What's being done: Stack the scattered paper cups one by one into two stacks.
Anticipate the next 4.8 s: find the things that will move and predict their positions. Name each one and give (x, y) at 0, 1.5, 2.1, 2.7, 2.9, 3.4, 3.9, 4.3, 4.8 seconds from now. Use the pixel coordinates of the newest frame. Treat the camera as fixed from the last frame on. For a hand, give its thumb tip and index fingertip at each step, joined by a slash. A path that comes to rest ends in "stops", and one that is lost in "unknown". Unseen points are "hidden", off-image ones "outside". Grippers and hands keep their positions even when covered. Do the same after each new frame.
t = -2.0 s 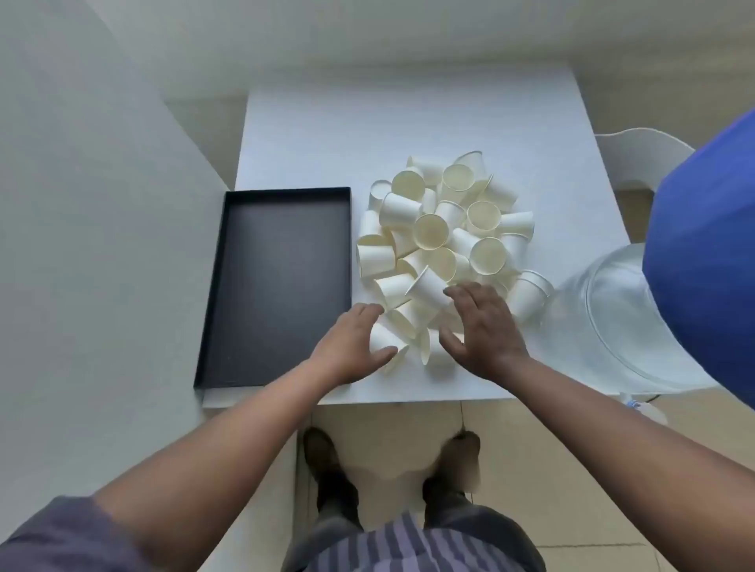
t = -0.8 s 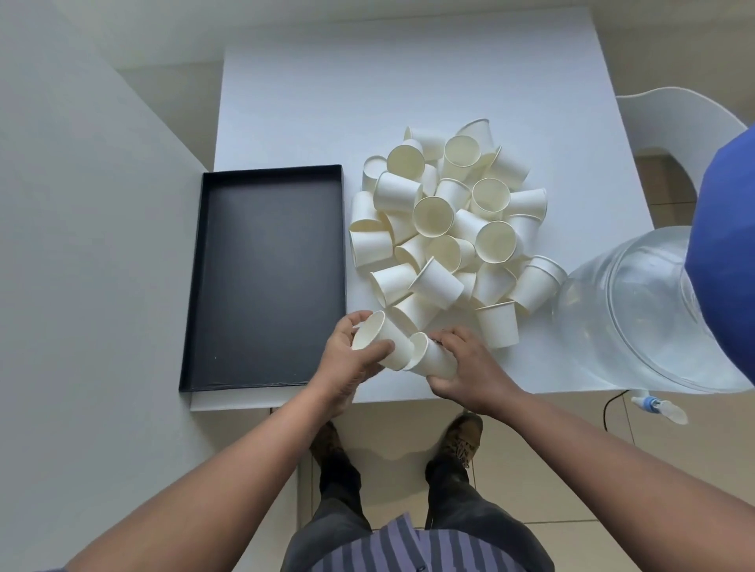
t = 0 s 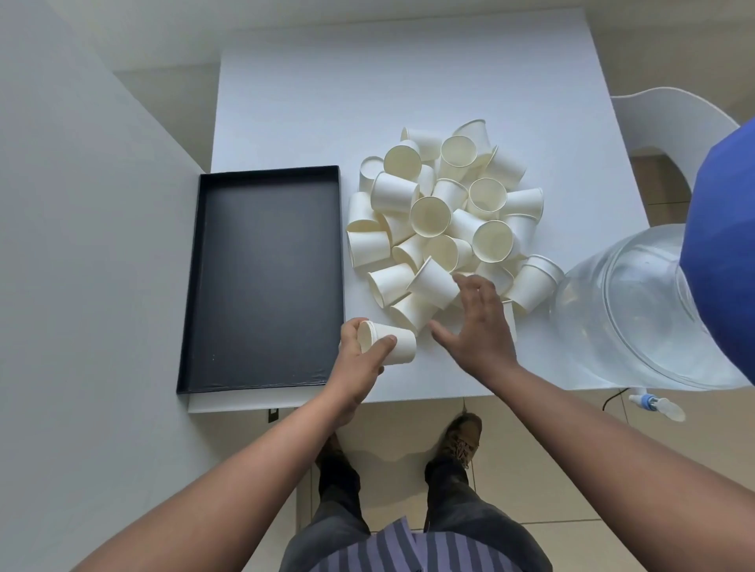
white paper cup: (385, 342) (368, 340) (376, 339) (392, 340) (393, 342) (389, 340) (403, 346) stops
white paper cup: (412, 311) (410, 319) (400, 339) hidden hidden hidden hidden hidden hidden
white paper cup: (507, 321) (507, 321) (507, 321) (507, 321) (496, 314) (473, 338) (423, 350) hidden hidden
left hand: (388, 336)/(369, 320) (361, 332)/(350, 318) (379, 332)/(366, 316) (394, 335)/(376, 321) (394, 336)/(376, 322) (386, 329)/(374, 317) (404, 339)/(396, 319) (396, 340)/(388, 325) (388, 311)/(384, 318)
right hand: (432, 324)/(455, 279) (435, 340)/(408, 295) (399, 358)/(401, 321) (464, 334)/(490, 304) (485, 336)/(503, 304) (471, 365)/(483, 323) (431, 374)/(420, 327) (417, 368)/(411, 328) (414, 364)/(411, 326)

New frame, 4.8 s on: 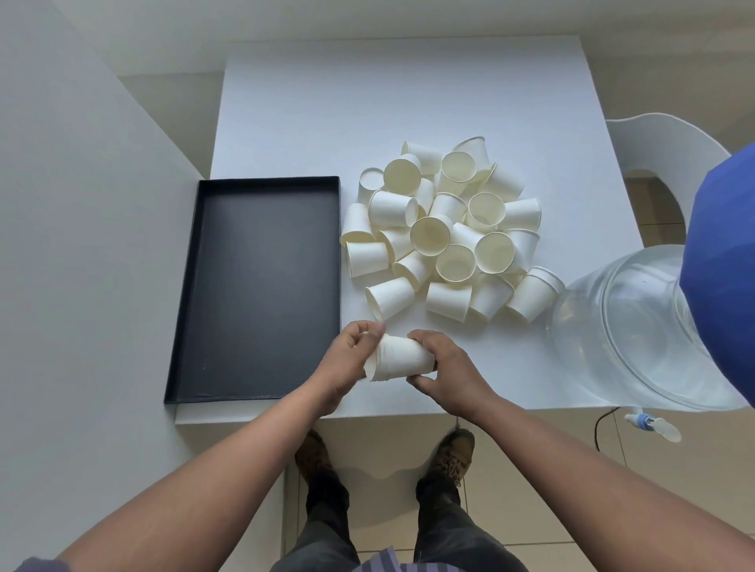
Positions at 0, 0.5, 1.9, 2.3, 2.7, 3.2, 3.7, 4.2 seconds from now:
white paper cup: (398, 357) (429, 341) (392, 327) (374, 317) (384, 318) (391, 317) (439, 317) (466, 306)
white paper cup: (448, 301) (448, 301) (445, 299) (434, 312) (415, 287) (393, 309) hidden hidden
left hand: (386, 323)/(382, 330) (390, 315)/(376, 284) (383, 309)/(375, 307) (373, 303)/(350, 294) (392, 340)/(374, 281) (409, 335)/(387, 273) (425, 274)/(405, 256) (449, 247)/(431, 212)
right hand: (411, 378)/(408, 339) (439, 364)/(441, 328) (458, 304)/(458, 313) (455, 315)/(451, 329) (441, 302)/(434, 299) (410, 341)/(400, 302) (426, 345)/(446, 290) (453, 334)/(475, 278)

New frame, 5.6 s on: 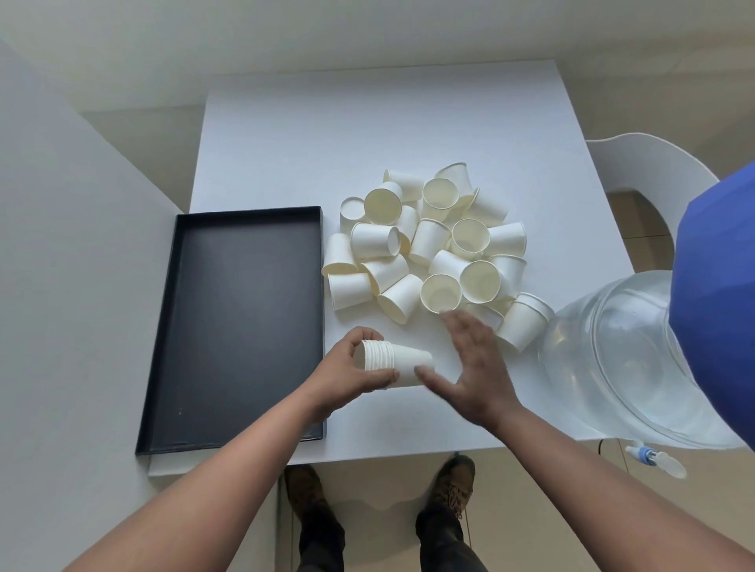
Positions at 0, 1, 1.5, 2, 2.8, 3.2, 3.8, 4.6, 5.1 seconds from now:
white paper cup: (394, 363) (365, 331) (384, 353) (380, 353) (359, 364) stops
white paper cup: (480, 282) (434, 332) (404, 351) hidden hidden hidden hidden hidden hidden
white paper cup: (400, 298) (400, 298) (400, 298) (400, 298) (400, 298) (398, 296) (392, 308) (365, 293) hidden
left hand: (396, 378)/(383, 346) (362, 338)/(346, 318) (392, 374)/(378, 337) (378, 383)/(381, 339) (376, 393)/(359, 344) (343, 303)/(329, 293) (340, 300)/(341, 310) (363, 310)/(346, 261) (353, 295)/(336, 258)
right hand: (419, 367)/(444, 314) (432, 360)/(439, 310) (398, 377)/(399, 324) (391, 371)/(395, 311) (353, 387)/(354, 334) (403, 317)/(413, 311) (411, 317)/(416, 328) (388, 301)/(386, 286) (434, 323)/(449, 298)

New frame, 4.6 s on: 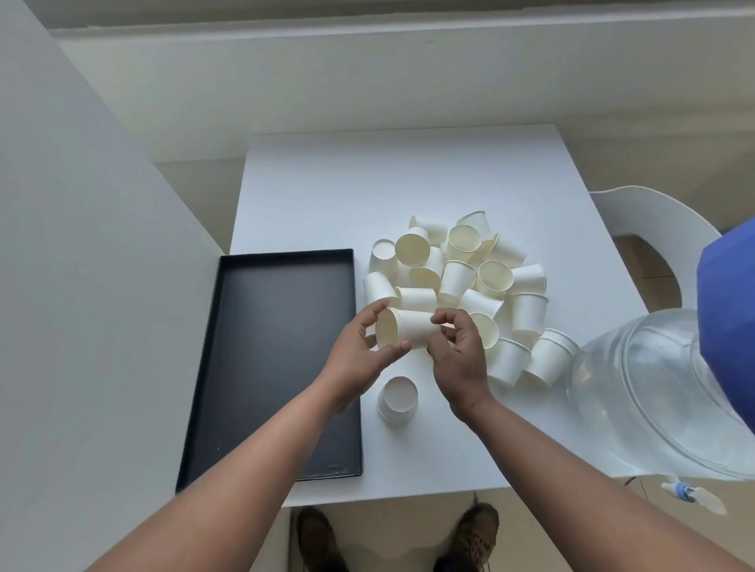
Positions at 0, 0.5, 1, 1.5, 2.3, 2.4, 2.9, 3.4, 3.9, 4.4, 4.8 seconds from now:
white paper cup: (403, 327) (396, 316) (409, 307) (419, 317) (379, 332) (380, 337) (396, 335) (402, 334) (395, 333) (412, 327) (401, 332)
white paper cup: (483, 331) (477, 333) (464, 322) (439, 317) hidden hidden hidden hidden hidden hidden hidden
white paper cup: (435, 311) (435, 311) (435, 311) (428, 314) (419, 319) (423, 327) (417, 322) hidden hidden hidden hidden
white paper cup: (480, 304) (480, 304) (480, 304) (480, 304) (480, 304) (480, 304) (480, 304) (478, 307) (461, 297) (427, 319) hidden
white paper cup: (508, 362) (508, 362) (508, 362) (508, 362) (508, 362) (508, 362) (508, 362) (508, 362) (508, 362) (508, 362) (491, 354)
left hand: (410, 345)/(390, 299) (397, 330)/(379, 296) (409, 314)/(390, 287) (438, 332)/(424, 291) (379, 339)/(365, 320) (381, 342)/(365, 323) (400, 334)/(389, 313) (405, 336)/(388, 317) (394, 337)/(379, 320) (412, 331)/(397, 314) (404, 338)/(390, 320)
right hand: (433, 336)/(430, 322) (467, 358)/(480, 334) (456, 346)/(473, 324) (430, 348)/(439, 301) (438, 340)/(423, 307) (436, 348)/(425, 317) (415, 353)/(408, 318) (459, 324)/(481, 294) (451, 307)/(469, 270) (417, 324)/(427, 319) (461, 330)/(478, 319)

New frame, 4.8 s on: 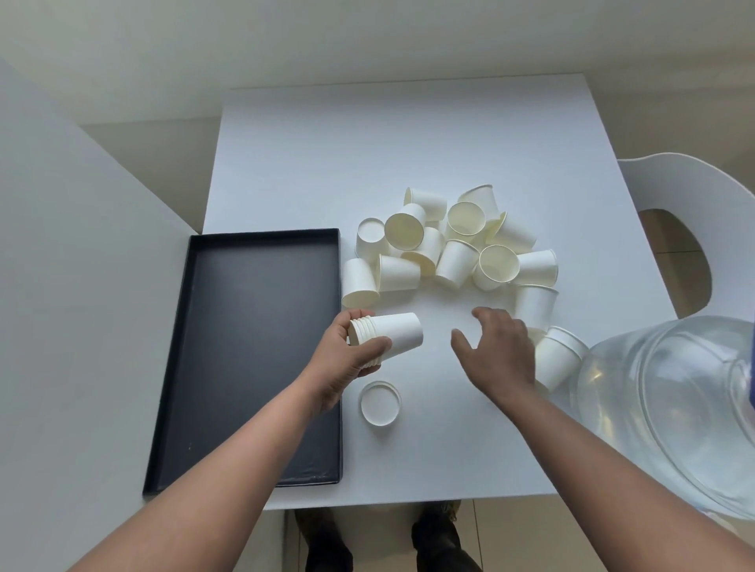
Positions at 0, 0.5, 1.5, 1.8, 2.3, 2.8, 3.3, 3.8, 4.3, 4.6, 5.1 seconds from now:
white paper cup: (386, 334) (387, 335) (382, 335) (401, 344) (398, 343) (395, 346) (387, 348) (397, 353) (413, 349) (414, 342) (391, 407)
white paper cup: (484, 351) (468, 344) (419, 340) (422, 348) hidden hidden hidden hidden hidden hidden hidden
two nested white paper cups: (558, 359) (558, 359) (558, 359) (558, 359) (558, 359) (554, 364) (468, 389) (449, 387) (442, 378) (442, 360) hidden
left hand: (388, 342)/(375, 318) (389, 343)/(376, 320) (385, 330)/(378, 302) (397, 334)/(390, 316) (394, 332)/(383, 315) (390, 334)/(378, 319) (383, 336)/(371, 322) (407, 341)/(401, 323) (421, 351)/(403, 322) (417, 366)/(394, 323) (404, 436)/(387, 389)
right hand: (456, 329)/(476, 315) (455, 373)/(455, 334) (427, 363)/(410, 320) (426, 360)/(409, 311) (516, 364)/(541, 328) (513, 382)/(532, 357) (462, 384)/(470, 351) (440, 353)/(435, 339) (442, 317)/(435, 334) (433, 337)/(446, 313) (390, 432)/(390, 381)

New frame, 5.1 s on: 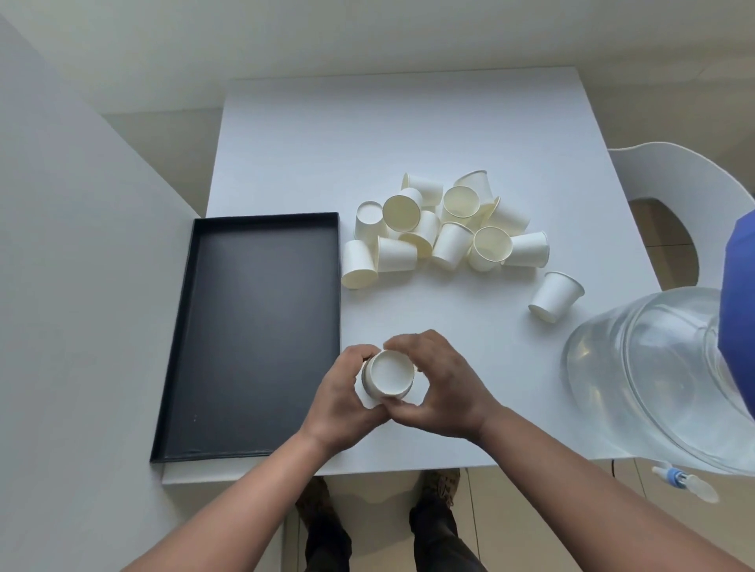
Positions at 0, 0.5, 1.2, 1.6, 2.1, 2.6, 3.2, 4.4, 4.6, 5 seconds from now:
white paper cup: (396, 255) (396, 255) (396, 255) (396, 255) (396, 255) (396, 255) (437, 259) (394, 283) hidden hidden
white paper cup: (556, 296) (556, 296) (556, 296) (529, 290) (453, 302) (425, 276) (375, 284) hidden hidden hidden
white paper cup: (359, 264) (359, 264) (359, 264) (368, 269) (364, 297) (383, 298) (363, 299) (381, 291) stops
white paper cup: (490, 249) (490, 249) (490, 249) (490, 249) (490, 249) (490, 249) (490, 249) (490, 249) (490, 245) (468, 267)
left hand: (400, 402)/(384, 357) (395, 426)/(373, 346) (373, 284)/(355, 236) (374, 286)/(363, 262) (376, 302)/(345, 271) (387, 299)/(379, 288) (382, 295)/(370, 290) (391, 289)/(387, 287) stops
right hand: (387, 395)/(387, 348) (387, 404)/(389, 336) (531, 314)/(543, 284) (506, 316)/(525, 290) (438, 322)/(456, 301) (421, 290)/(429, 292) (417, 302)/(424, 269) (422, 265)/(414, 264) (474, 267)/(490, 243) (477, 276)/(476, 266)

